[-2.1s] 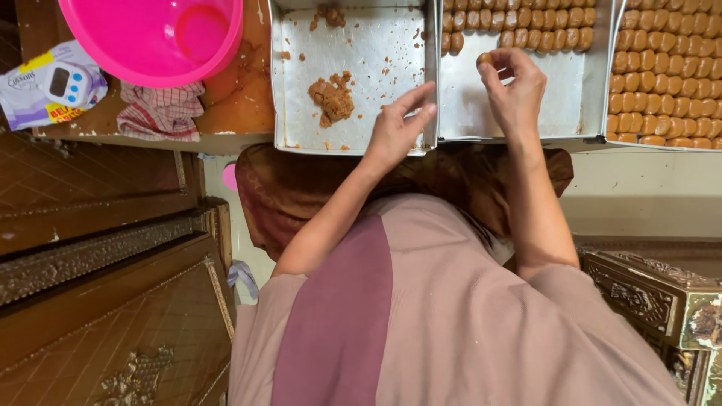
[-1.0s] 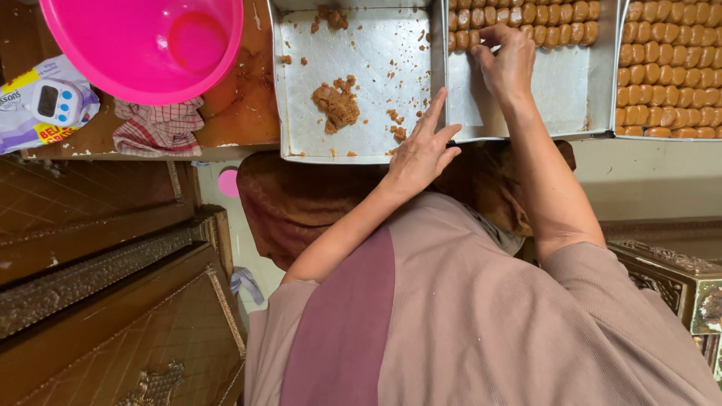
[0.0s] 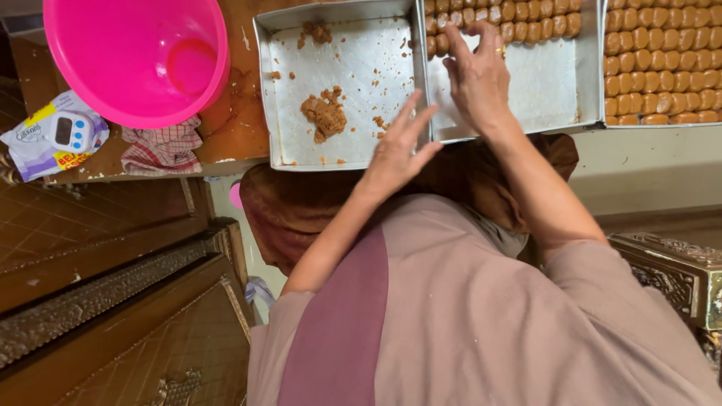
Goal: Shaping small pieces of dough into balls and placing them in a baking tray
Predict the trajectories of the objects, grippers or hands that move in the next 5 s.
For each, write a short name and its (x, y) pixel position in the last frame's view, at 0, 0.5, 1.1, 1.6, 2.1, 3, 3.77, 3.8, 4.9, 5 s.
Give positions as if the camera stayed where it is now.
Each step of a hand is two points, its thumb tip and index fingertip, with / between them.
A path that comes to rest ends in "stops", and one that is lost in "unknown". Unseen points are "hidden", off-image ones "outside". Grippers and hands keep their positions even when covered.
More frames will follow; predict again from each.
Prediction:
small brown dough ball: hidden hidden hidden hidden (361, 89) (336, 94) hidden hidden hidden hidden
crumbly lump of brown dough: (324, 115) (324, 115) (328, 109) (324, 108) (325, 103) (328, 99) (327, 101) (327, 101) (323, 97) (322, 97)
left hand: (442, 145)/(439, 107) (343, 135)/(322, 97) (325, 130)/(321, 94) (315, 122)/(317, 108) (330, 123)/(312, 115) (329, 113)/(314, 94) (303, 99)/(312, 95) (301, 101)/(311, 96) (317, 108)/(311, 107) (321, 107)/(314, 107)
right hand: (456, 53)/(446, 25) (361, 121)/(354, 88) (340, 111)/(342, 107) (330, 116)/(333, 105) (362, 76)/(349, 73) (347, 99)/(333, 96) (341, 93)/(334, 97) (343, 89)/(335, 94) (382, 132)/(356, 111) (387, 143)/(356, 126)

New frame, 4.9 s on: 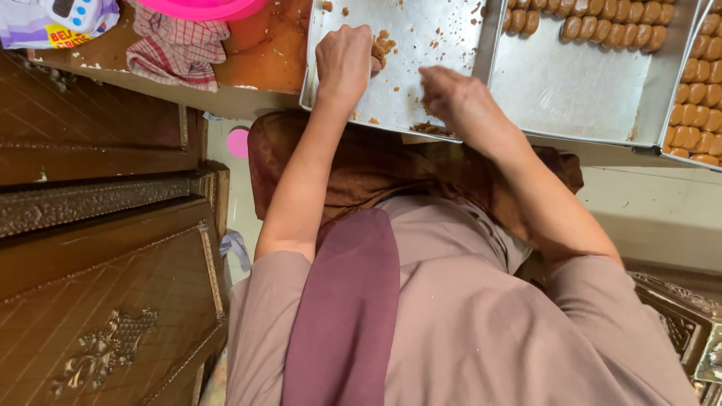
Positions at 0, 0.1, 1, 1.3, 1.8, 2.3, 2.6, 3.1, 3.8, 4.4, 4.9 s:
small brown dough ball: hidden hidden (454, 67) hidden hidden hidden (452, 60) (443, 64) (431, 69) hidden hidden
left hand: (365, 62)/(360, 58) (370, 62)/(363, 59) (386, 75)/(371, 58) (416, 102)/(396, 70) (412, 99)/(405, 79) (422, 87)/(424, 63) (433, 74)/(441, 54) (432, 64)/(436, 52) (436, 79)/(437, 63) (412, 51)/(413, 45) (439, 65)/(443, 65)
right hand: (437, 102)/(419, 70) (436, 116)/(410, 88) (470, 52)/(449, 48) (477, 33)/(463, 75) (462, 28)/(443, 48) (462, 46)/(444, 68) (465, 35)/(440, 53) (423, 82)/(429, 40) (440, 79)/(437, 73) (450, 77)/(443, 71) (452, 59)/(448, 44)

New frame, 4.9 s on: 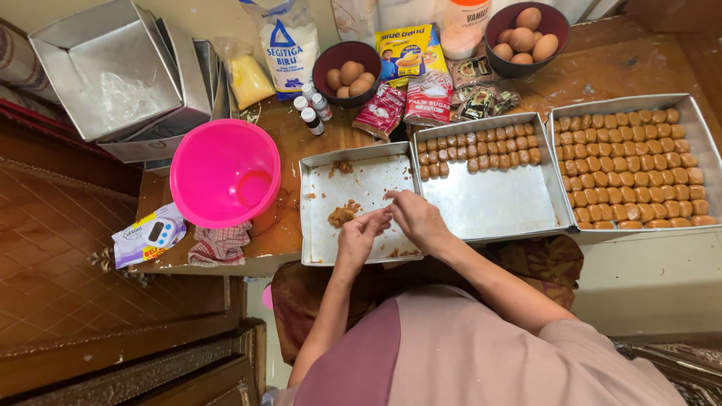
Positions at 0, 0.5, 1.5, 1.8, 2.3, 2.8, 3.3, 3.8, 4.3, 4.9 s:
small brown dough ball: hidden hidden (388, 212) hidden hidden hidden hidden hidden (391, 184) (384, 196)
left hand: (382, 213)/(388, 210) (370, 221)/(371, 211) (386, 218)/(387, 205) (377, 218)/(374, 203) (329, 179)/(363, 160) (333, 177)/(380, 158) (317, 172)/(363, 158) (310, 179)/(371, 164) (381, 183)/(403, 176) (393, 199)/(394, 190)
right hand: (390, 206)/(386, 198) (380, 198)/(378, 206) (398, 184)/(393, 220) (398, 176)/(394, 208) (364, 234)/(354, 179) (355, 245)/(347, 174) (363, 294)/(340, 222) (369, 263)/(359, 196) (388, 192)/(385, 169) (387, 202)/(393, 198)

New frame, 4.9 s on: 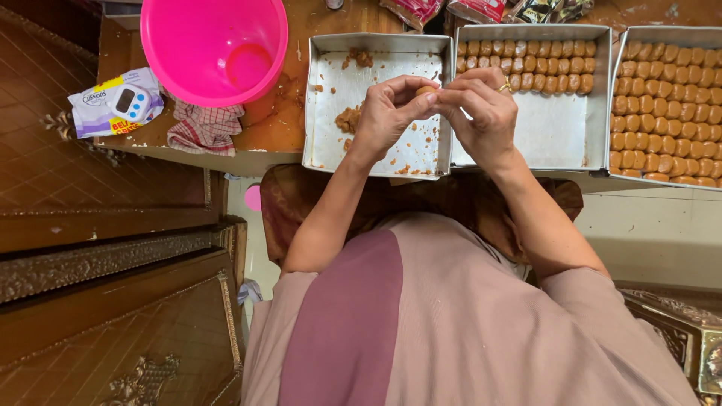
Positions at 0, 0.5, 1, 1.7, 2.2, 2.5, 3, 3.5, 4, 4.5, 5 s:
small brown dough ball: (426, 92) (411, 81) hidden hidden hidden hidden hidden hidden (403, 114) (407, 114) (412, 113)
left hand: (435, 99)/(436, 89) (412, 91)/(417, 73) (393, 95)/(397, 93) (317, 61)/(376, 43) (356, 70)/(417, 58) (360, 70)/(422, 62) (360, 72)/(422, 60) (324, 52)/(396, 41) (341, 70)/(417, 67) (341, 57)/(430, 57) (351, 64)/(421, 60)
right hand: (431, 100)/(438, 96) (442, 103)/(429, 89) (419, 100)/(415, 78) (391, 192)/(381, 102) (378, 161)/(376, 65) (396, 144)/(404, 59) (373, 180)/(376, 81) (386, 212)/(375, 133) (392, 162)/(402, 77) (376, 149)/(388, 58) (370, 197)/(355, 108)

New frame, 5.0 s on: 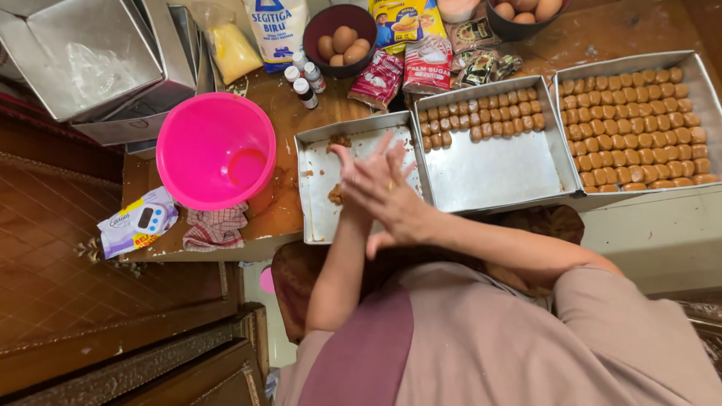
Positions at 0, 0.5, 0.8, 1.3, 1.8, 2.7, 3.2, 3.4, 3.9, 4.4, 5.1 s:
small brown dough ball: (392, 178) (396, 177) (405, 158) (415, 151) (415, 153) (415, 148) (420, 148) (426, 148) (419, 151) (400, 146) (413, 152)
left hand: (332, 149)/(391, 133) (315, 143)/(375, 119) (370, 133)/(408, 124) (424, 154)/(427, 146) (391, 146)/(419, 148) (404, 147)/(420, 138) (424, 149)/(426, 140) (415, 145)/(430, 131) (407, 150)/(419, 139) (403, 147)/(402, 132) (402, 150)/(417, 142)
right hand: (369, 260)/(340, 186) (387, 259)/(366, 194) (396, 167)/(397, 145) (411, 154)/(410, 141) (405, 160)/(404, 145) (414, 150)/(406, 140) (417, 153)/(413, 140) (421, 150)/(419, 135) (410, 155)/(408, 146) (398, 166)/(401, 129) (410, 153)/(407, 142)

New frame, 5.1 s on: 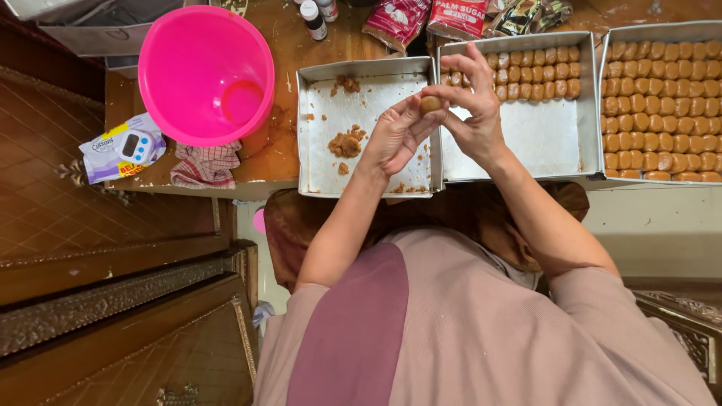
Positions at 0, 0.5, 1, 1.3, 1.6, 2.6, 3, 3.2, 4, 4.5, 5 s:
small brown dough ball: (430, 105) (433, 108) (418, 121) (413, 119) (413, 125) (413, 148) hidden hidden hidden hidden hidden
left hand: (418, 101)/(435, 93) (428, 105)/(436, 96) (406, 109)/(423, 100) (402, 109)/(419, 102) (416, 124)/(420, 111) (404, 143)/(419, 141) (415, 147)/(418, 136) (412, 143)/(415, 132) (424, 134)/(425, 119) stops
right hand: (427, 105)/(425, 92) (419, 119)/(423, 84) (410, 127)/(411, 107) (404, 125)/(404, 107) (408, 135)/(408, 113) (412, 154)/(416, 137) (413, 149)/(411, 136) (407, 156)/(406, 135) (416, 139)/(415, 123) (415, 137)/(417, 124) (408, 138)/(407, 126)

